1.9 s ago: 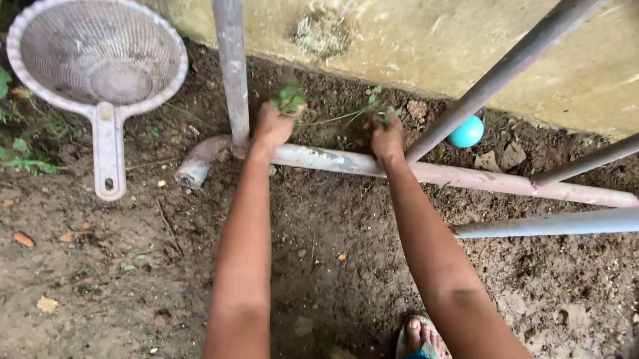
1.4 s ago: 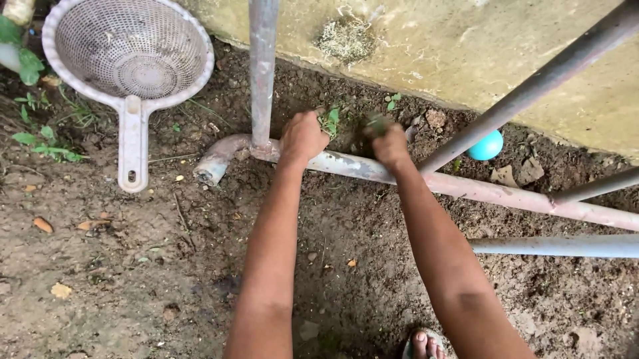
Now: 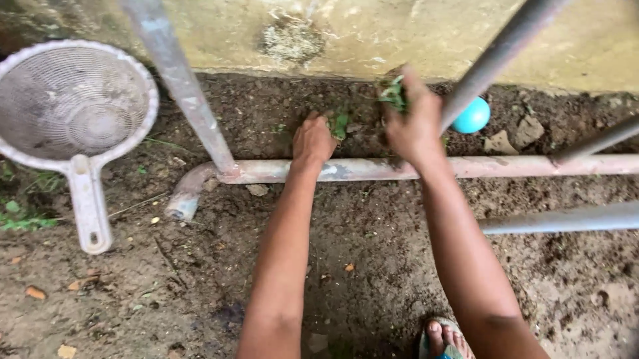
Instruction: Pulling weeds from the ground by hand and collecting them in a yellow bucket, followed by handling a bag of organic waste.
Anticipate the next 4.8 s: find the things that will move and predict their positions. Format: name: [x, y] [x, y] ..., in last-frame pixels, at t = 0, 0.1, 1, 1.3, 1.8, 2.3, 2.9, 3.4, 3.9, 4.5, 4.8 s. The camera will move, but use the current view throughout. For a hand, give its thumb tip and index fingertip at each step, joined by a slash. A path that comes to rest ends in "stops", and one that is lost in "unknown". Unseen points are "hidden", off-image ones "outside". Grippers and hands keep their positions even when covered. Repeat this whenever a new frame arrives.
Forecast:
bunch of green weeds: [338, 126] [351, 127] [395, 117] [388, 114] [376, 108] [357, 110] [371, 107] [361, 105] [309, 79] [288, 108] [317, 178]
small tuft of green weeds: [392, 93] [436, 98] [444, 129] [451, 132] [423, 138] [469, 168] [421, 186] [398, 189] [397, 190] [402, 183] [355, 198]
left hand: [330, 141]/[331, 123] [329, 132]/[339, 119] [398, 127]/[398, 118] [405, 165]/[396, 162] [392, 124]/[385, 123] [371, 122]/[361, 117] [386, 124]/[376, 110] [364, 123]/[350, 100] [323, 89]/[314, 84] [308, 130]/[291, 126] [307, 193]/[302, 184]
right hand: [390, 106]/[397, 66] [413, 96]/[428, 101] [438, 141]/[444, 132] [443, 143]/[447, 130] [428, 145]/[431, 141] [459, 163]/[461, 151] [406, 187]/[418, 184] [397, 189]/[400, 187] [397, 194]/[402, 189] [402, 185]/[404, 184] [347, 202]/[347, 197]

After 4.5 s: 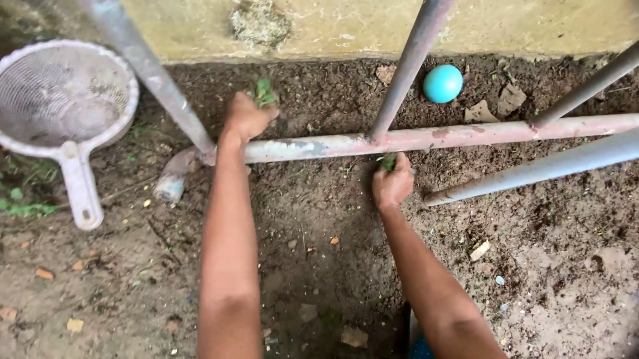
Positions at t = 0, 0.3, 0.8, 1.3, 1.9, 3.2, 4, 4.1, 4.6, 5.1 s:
bunch of green weeds: [265, 94] [297, 160] [265, 185] [195, 238] [36, 355] outside hidden hidden hidden hidden
small tuft of green weeds: [387, 163] [337, 178] [304, 170] hidden hidden hidden hidden hidden hidden hidden
left hand: [285, 114]/[270, 111] [287, 174]/[284, 167] [267, 197]/[262, 186] [224, 229]/[214, 212] [59, 330]/[52, 330] outside outside outside outside outside
right hand: [387, 164]/[390, 163] [329, 182]/[330, 177] [310, 178]/[303, 159] [189, 232]/[201, 205] [59, 329]/[59, 315] outside outside outside outside outside

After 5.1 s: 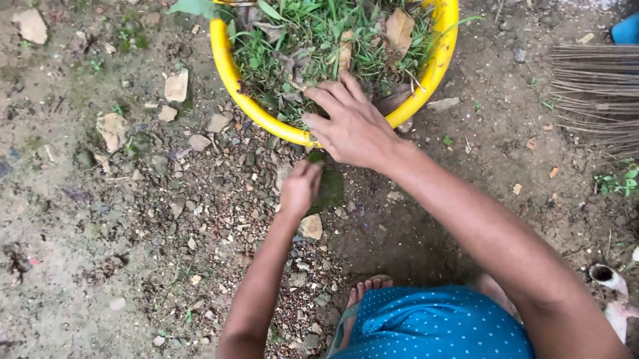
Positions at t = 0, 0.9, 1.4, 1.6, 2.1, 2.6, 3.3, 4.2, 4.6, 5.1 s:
left hand: [319, 172]/[323, 166] [239, 140]/[243, 131] [243, 130]/[243, 131] [259, 147]/[259, 138] [203, 127]/[206, 127] [121, 128]/[117, 119] [117, 79]/[97, 63] [218, 59]/[215, 57] outside/[284, 0] outside
right hand: [311, 131]/[308, 121] [269, 122]/[264, 108] [268, 125]/[268, 116] [269, 123]/[268, 111] [241, 112]/[222, 86] [237, 179]/[214, 153] [214, 171]/[208, 141] [211, 138]/[212, 125] [311, 74]/[303, 72] [561, 47]/[574, 63]

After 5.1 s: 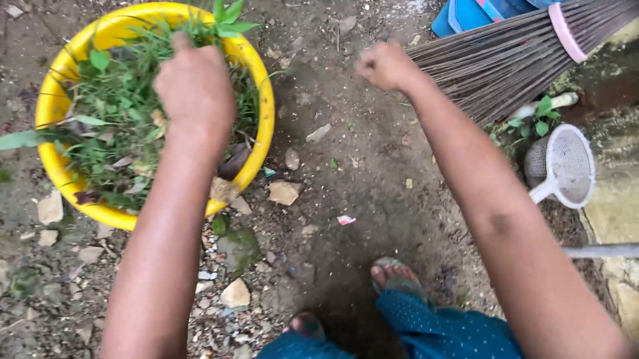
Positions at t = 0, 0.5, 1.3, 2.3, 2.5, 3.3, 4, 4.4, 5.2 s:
bunch of small leafy weeds: [483, 150] [483, 150] [483, 150] [483, 150] [483, 150] [514, 140] [480, 133] [514, 161] [497, 153]
left hand: [203, 67]/[204, 68] [332, 155]/[328, 151] [364, 148]/[361, 146] [421, 110]/[419, 99] [411, 107]/[413, 106] [446, 146]/[445, 145] [483, 129]/[486, 130] [465, 141]/[466, 141] [472, 139]/[472, 140]
right hand: [360, 70]/[371, 81] [379, 91]/[383, 83] [401, 88]/[397, 83] [466, 154]/[461, 148] [482, 157]/[495, 152] [507, 143]/[511, 136] [490, 139]/[494, 133] [511, 159]/[512, 155] [499, 153]/[500, 142]

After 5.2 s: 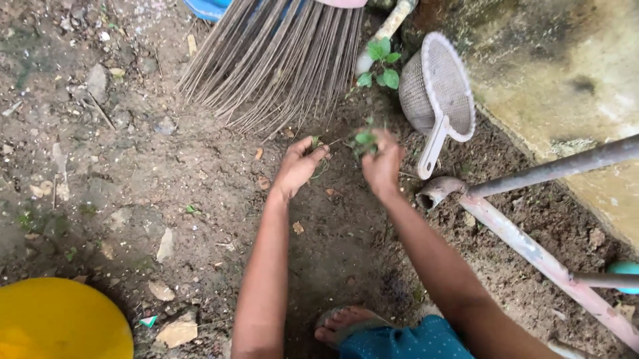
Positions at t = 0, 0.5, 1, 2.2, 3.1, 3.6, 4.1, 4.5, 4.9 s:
yellow bucket: [60, 323] [60, 323] [60, 323] [60, 323] [60, 323] [60, 323] [30, 347] [142, 169] [143, 161]
bunch of small leafy weeds: [364, 141] [354, 122] [370, 77] hidden hidden hidden hidden hidden hidden
broad-leaved weed plant: [380, 65] [380, 65] [388, 46] [217, 79] outside hidden hidden hidden hidden
left hand: [325, 150]/[327, 150] [313, 146]/[315, 134] [291, 149]/[299, 143] [203, 115]/[228, 121] outside unknown
right hand: [365, 145]/[356, 136] [349, 115]/[339, 108] [376, 90]/[376, 84] [202, 114]/[202, 102] outside outside [147, 245]/[145, 254] [262, 129]/[229, 153] [275, 153]/[247, 140]

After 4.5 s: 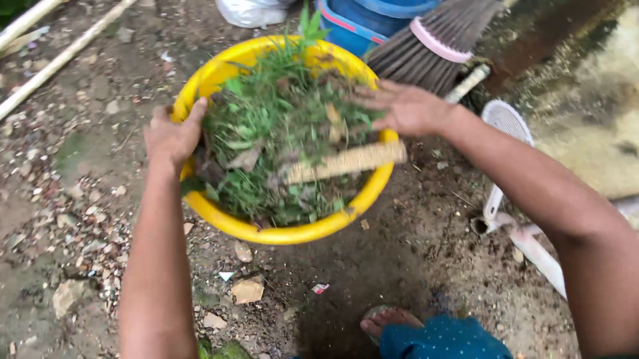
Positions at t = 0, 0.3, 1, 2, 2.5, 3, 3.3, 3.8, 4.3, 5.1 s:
yellow bucket: [286, 140] [280, 138] [278, 137] [278, 137] [278, 137] [278, 137] [278, 137] [278, 137] [278, 137] [303, 134]
left hand: [201, 100]/[174, 109] [234, 107]/[180, 94] [297, 130]/[260, 107] [308, 139]/[289, 114] [446, 115]/[411, 78] unknown
right hand: [378, 124]/[352, 136] [382, 142]/[359, 133] [289, 164]/[283, 110] [317, 136]/[310, 95] [479, 107]/[458, 79] unknown

